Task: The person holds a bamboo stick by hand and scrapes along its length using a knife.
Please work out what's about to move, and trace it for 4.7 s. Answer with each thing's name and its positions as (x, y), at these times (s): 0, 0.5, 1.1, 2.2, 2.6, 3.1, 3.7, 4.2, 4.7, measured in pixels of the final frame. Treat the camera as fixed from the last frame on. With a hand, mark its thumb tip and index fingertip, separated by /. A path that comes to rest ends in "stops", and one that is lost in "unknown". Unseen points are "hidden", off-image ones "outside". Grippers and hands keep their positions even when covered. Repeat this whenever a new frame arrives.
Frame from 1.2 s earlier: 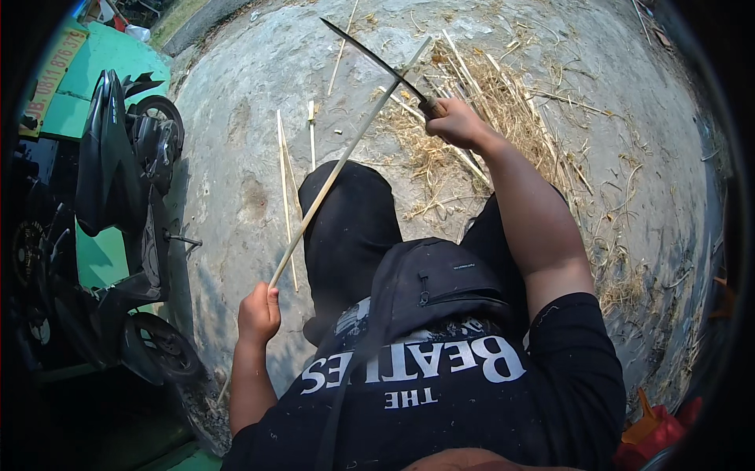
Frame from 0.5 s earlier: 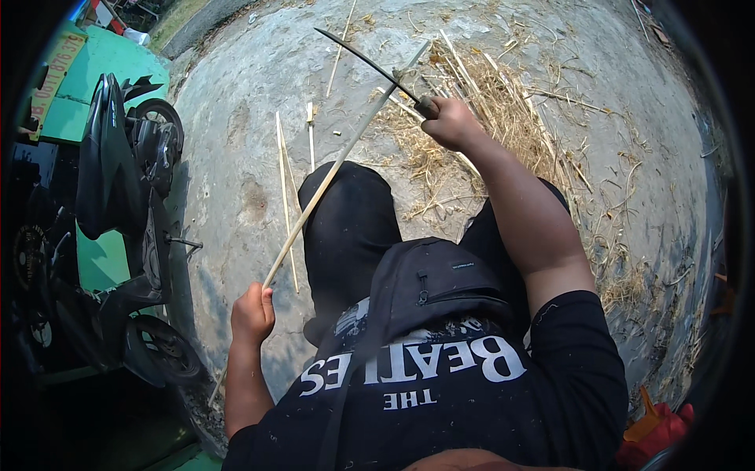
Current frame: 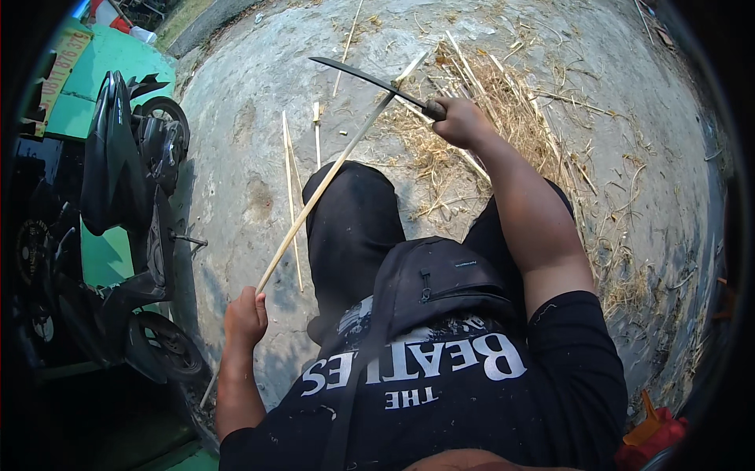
long bamboo stick: (311, 204) (312, 207) (312, 207) (351, 179) (352, 168) (364, 162) (364, 160) (364, 178) (364, 179)
large dark-bladed knife: (383, 85) (392, 85) (391, 81) (472, 31) (520, 22) (514, 32) (512, 39) (493, 38) (496, 35)
left hand: (261, 292)/(254, 297) (263, 295)/(256, 298) (257, 297)/(252, 302) (298, 276)/(296, 286) (300, 272)/(298, 282) stops
right hand: (436, 120)/(436, 115) (446, 109)/(448, 106) (444, 109)/(446, 105) (441, 73)/(445, 76) (477, 56)/(478, 64) (476, 71)/(479, 71) (484, 66)/(477, 80) (465, 85)/(463, 82) (469, 77)/(459, 77)

